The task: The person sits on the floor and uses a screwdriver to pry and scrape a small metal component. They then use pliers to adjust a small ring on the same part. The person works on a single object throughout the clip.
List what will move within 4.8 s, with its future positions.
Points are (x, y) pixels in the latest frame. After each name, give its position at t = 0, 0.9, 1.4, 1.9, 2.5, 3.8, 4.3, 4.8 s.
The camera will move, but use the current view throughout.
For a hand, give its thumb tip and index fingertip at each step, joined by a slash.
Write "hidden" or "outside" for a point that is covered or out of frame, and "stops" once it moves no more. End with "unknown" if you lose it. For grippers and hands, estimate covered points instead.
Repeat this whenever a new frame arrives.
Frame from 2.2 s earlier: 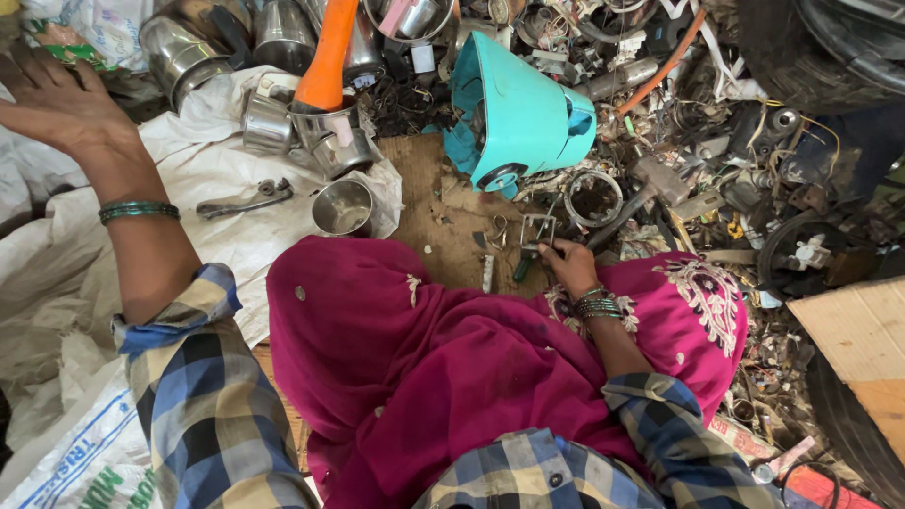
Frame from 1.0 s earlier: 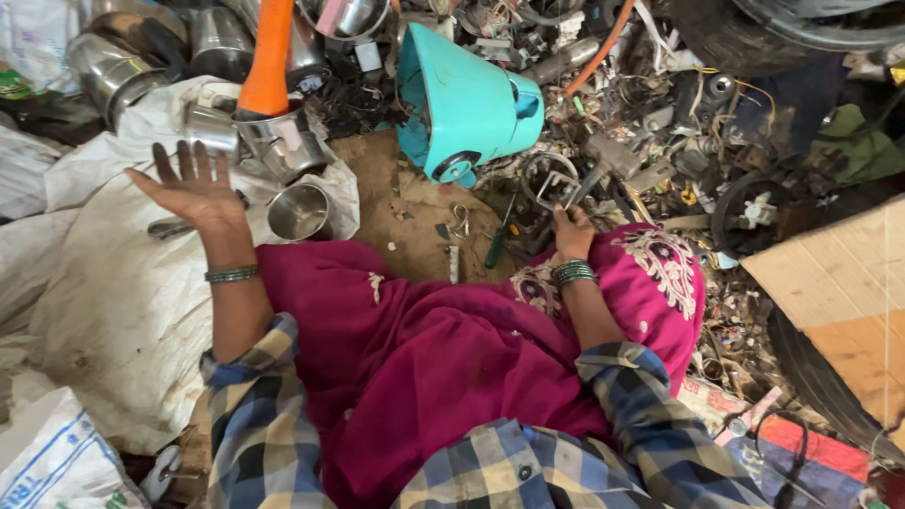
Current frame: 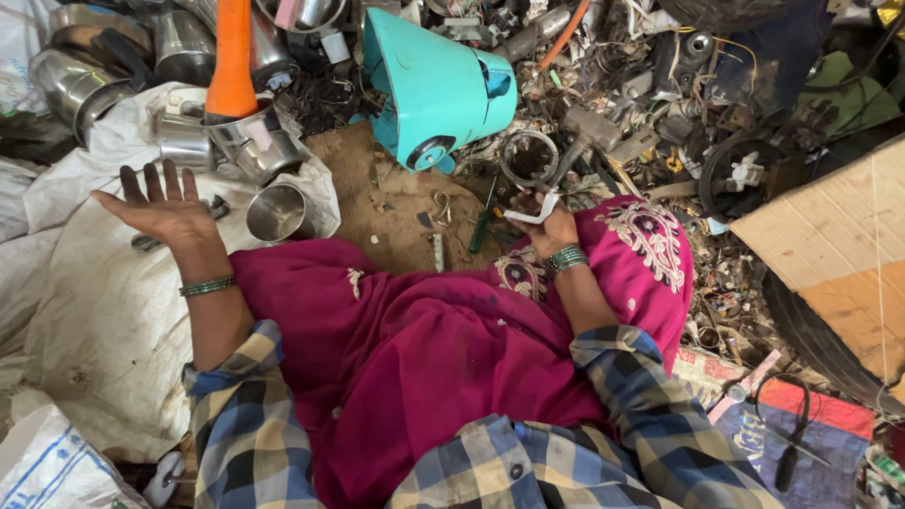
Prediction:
small rectangular metal bracket: (533, 206) (528, 183) (529, 187) (518, 200) (513, 202) stops
left hand: (94, 195)/(120, 166) (104, 194)/(128, 167) (101, 195)/(128, 167) (95, 197)/(122, 167) (137, 178)/(165, 158) (127, 191)/(152, 171) stops
right hand: (541, 195)/(534, 188) (551, 183)/(535, 175) (555, 182)/(544, 178) (528, 197)/(525, 195) (523, 199)/(520, 200) (512, 201)/(510, 198) (506, 206)/(505, 206) (513, 203)/(519, 198)

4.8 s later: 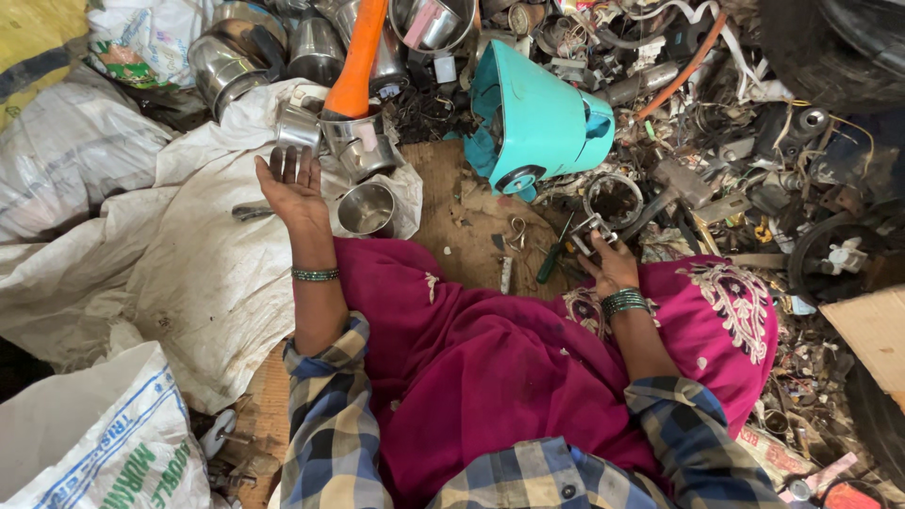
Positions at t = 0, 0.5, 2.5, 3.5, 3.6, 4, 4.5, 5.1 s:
small rectangular metal bracket: (590, 235) (588, 234) (594, 241) (399, 170) (392, 168) (397, 177) (514, 204) (559, 244)
red-handled pliers: hidden hidden (501, 157) (508, 149) (501, 150) (493, 209) (599, 274) (586, 292)
left hand: (255, 161)/(277, 150) (252, 160)/(274, 148) (434, 172)/(439, 165) (374, 162)/(380, 164) (362, 160)/(369, 163) (359, 161)/(377, 154) (484, 175)/(510, 176) (548, 216)/(548, 218)
right hand: (595, 236)/(601, 233) (591, 235)/(596, 237) (579, 239)/(587, 235) (476, 179)/(485, 170) (468, 178)/(477, 175) (511, 215)/(510, 217) (602, 299)/(587, 281) (590, 318)/(578, 317)

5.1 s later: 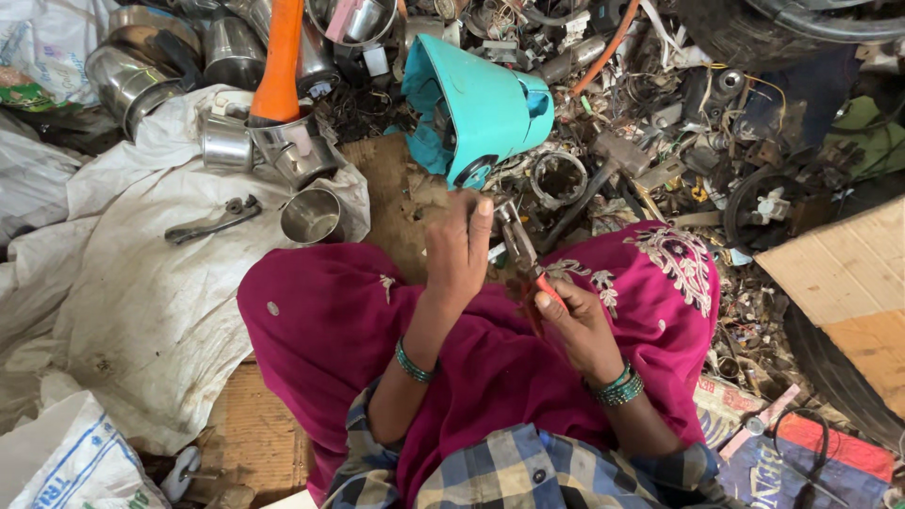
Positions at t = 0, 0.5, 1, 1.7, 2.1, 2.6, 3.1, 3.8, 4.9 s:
left hand: (484, 203)/(486, 204) (489, 207)/(491, 210) (494, 210)/(496, 211) (501, 215)/(501, 218) (498, 216)/(501, 216) (506, 215)/(495, 201) (511, 218)/(511, 210) (502, 213)/(504, 212) (517, 223)/(516, 210)
right hand: (541, 297)/(530, 298) (545, 298)/(532, 295) (543, 298)/(535, 289) (535, 305)/(524, 302) (538, 298)/(537, 288) (540, 289)/(546, 265) (545, 308)/(533, 300) (550, 314)/(534, 307) (548, 315)/(532, 312)

